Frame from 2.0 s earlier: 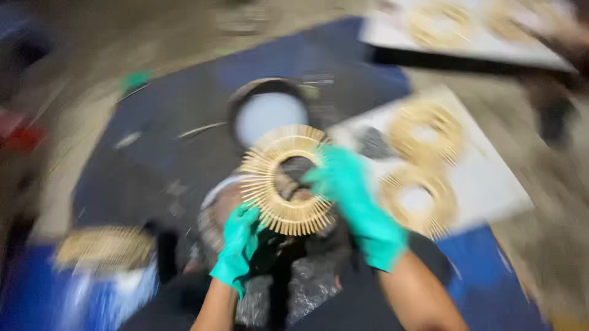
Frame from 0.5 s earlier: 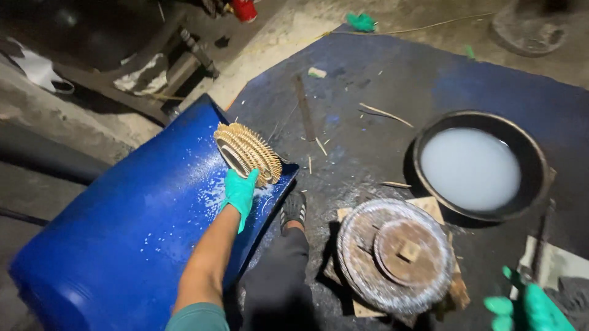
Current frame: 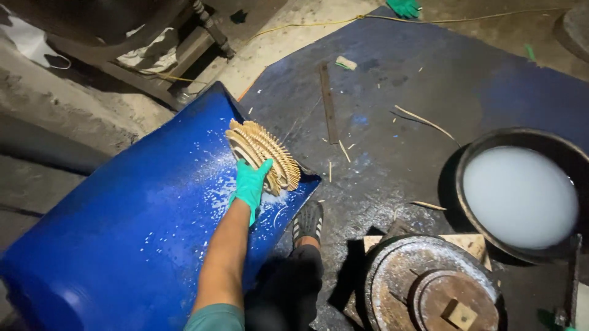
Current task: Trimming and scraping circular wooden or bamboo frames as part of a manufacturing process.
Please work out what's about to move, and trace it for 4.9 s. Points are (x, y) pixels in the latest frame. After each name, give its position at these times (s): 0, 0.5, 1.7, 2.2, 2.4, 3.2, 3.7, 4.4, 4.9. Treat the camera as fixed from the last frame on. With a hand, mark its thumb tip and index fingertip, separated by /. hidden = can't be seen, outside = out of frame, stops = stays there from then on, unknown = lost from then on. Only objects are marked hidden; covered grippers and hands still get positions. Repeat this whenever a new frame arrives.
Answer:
spoked bamboo ring frame: (253, 158) (216, 206) (456, 316) (462, 317) (467, 321) (467, 313) outside outside (465, 327)
long dark metal knife: hidden (551, 232) outside outside outside outside outside outside outside
left hand: (271, 163)/(252, 154) (189, 214)/(192, 208) (388, 324)/(391, 293) (394, 321)/(396, 295) (398, 324)/(400, 297) (394, 319)/(394, 291) outside outside/(399, 308) outside/(395, 310)

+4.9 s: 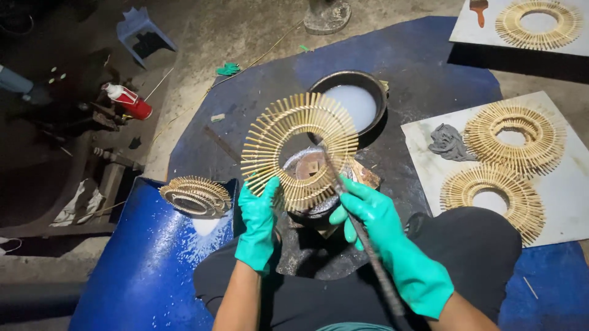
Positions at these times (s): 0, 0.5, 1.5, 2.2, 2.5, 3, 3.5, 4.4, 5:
long dark metal knife: (362, 232) (363, 234) (371, 246) (373, 252) (367, 243) (369, 240) (370, 246) (379, 244) (368, 240)
right hand: (346, 198)/(341, 179) (342, 205)/(335, 192) (340, 219)/(328, 206) (335, 214)/(323, 200) (338, 218)/(326, 206) (343, 200)/(334, 185) (340, 214)/(329, 198) (345, 208)/(332, 193) (339, 214)/(327, 201)

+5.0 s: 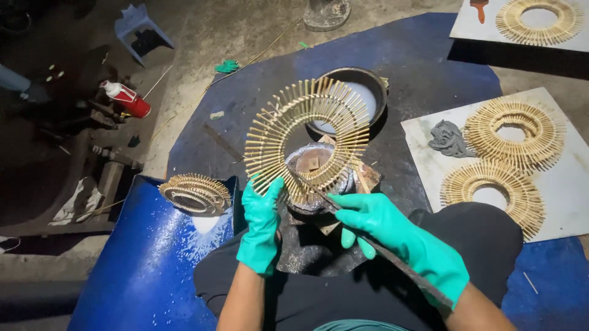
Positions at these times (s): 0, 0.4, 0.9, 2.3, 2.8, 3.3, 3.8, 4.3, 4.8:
spoked bamboo ring frame: (307, 141) (316, 134) (306, 143) (309, 146) (309, 140) (311, 146) (310, 157) (308, 147) (311, 145)
long dark metal knife: (370, 237) (371, 231) (368, 234) (379, 250) (363, 232) (379, 251) (367, 234) (385, 254) (385, 249)
left hand: (279, 182)/(271, 171) (282, 180)/(273, 167) (279, 183)/(271, 172) (280, 183)/(277, 175) (291, 185)/(283, 170) (282, 184)/(277, 173) (286, 189)/(278, 176) (279, 184)/(272, 173) (281, 183)/(274, 173)
right hand: (341, 211)/(328, 199) (347, 207)/(334, 194) (342, 209)/(328, 201) (343, 215)/(331, 202) (342, 205)/(330, 192) (346, 203)/(340, 189) (345, 207)/(333, 195) (345, 215)/(331, 201) (343, 209)/(332, 203)

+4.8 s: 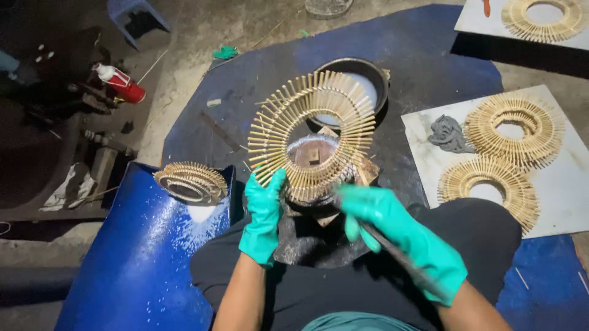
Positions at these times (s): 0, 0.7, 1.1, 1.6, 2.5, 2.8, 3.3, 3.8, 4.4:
spoked bamboo ring frame: (312, 136) (300, 146) (308, 158) (309, 163) (311, 162) (315, 162) (312, 166) stops
long dark metal knife: (387, 244) (395, 154) (365, 159) (357, 155) (360, 166) (361, 167) (374, 180) (361, 204) (371, 203)
left hand: (281, 174)/(274, 164) (272, 179)/(271, 163) (285, 185)/(270, 163) (281, 180)/(271, 173) (323, 179)/(303, 154) stops
right hand: (345, 202)/(333, 196) (383, 136)/(366, 146) (346, 155)/(349, 159) (340, 152)/(344, 157) (343, 160)/(346, 165) (346, 162)/(350, 168) (371, 167)/(368, 164) (355, 186)/(351, 184) (368, 188)/(367, 186)

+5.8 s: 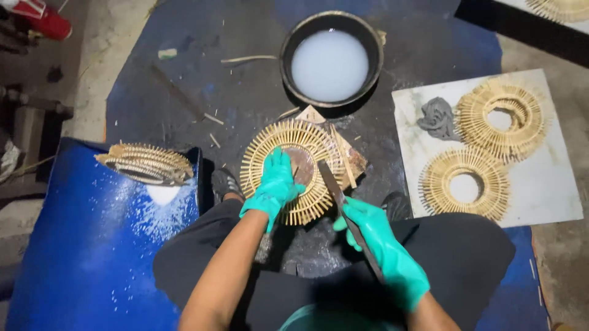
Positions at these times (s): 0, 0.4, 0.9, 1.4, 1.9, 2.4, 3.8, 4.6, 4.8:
long dark metal knife: (350, 221) (367, 218) (340, 208) (351, 201) (356, 213) (355, 203) (356, 211) (361, 236) (362, 238)
right hand: (347, 207)/(336, 204) (367, 210)/(360, 205) (338, 197)/(329, 193) (355, 201)/(346, 195) (355, 205)/(347, 202) (357, 201)/(350, 194) (357, 206)/(351, 201) (360, 217)/(350, 218) (358, 220)/(349, 225)

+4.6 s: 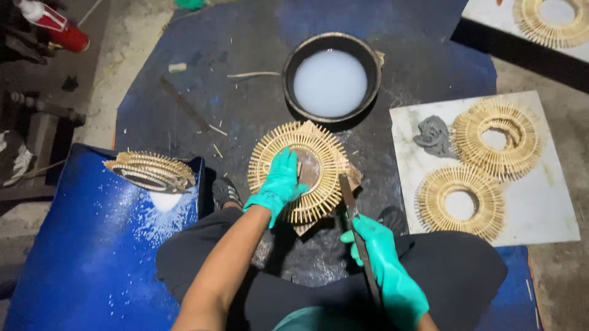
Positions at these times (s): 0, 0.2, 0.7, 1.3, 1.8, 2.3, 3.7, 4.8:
spoked bamboo ring frame: (299, 171) (298, 171) (296, 171) (291, 176) (287, 169) (288, 171) (294, 168) (305, 181)
long dark metal knife: (359, 239) (359, 241) (396, 248) (385, 216) (376, 202) (377, 206) (388, 208) hidden
left hand: (306, 189)/(294, 153) (305, 190)/(293, 153) (303, 194)/(298, 161) (293, 196)/(277, 163) (293, 191)/(281, 156) (287, 192)/(288, 157) (291, 188)/(292, 152) (264, 177)/(268, 170)
right hand: (358, 220)/(348, 221) (356, 223)/(347, 228) (406, 221)/(394, 225) (339, 205)/(333, 195) (339, 190)/(334, 182) (337, 197)/(333, 190) (348, 196)/(346, 187) (357, 186)/(364, 186)

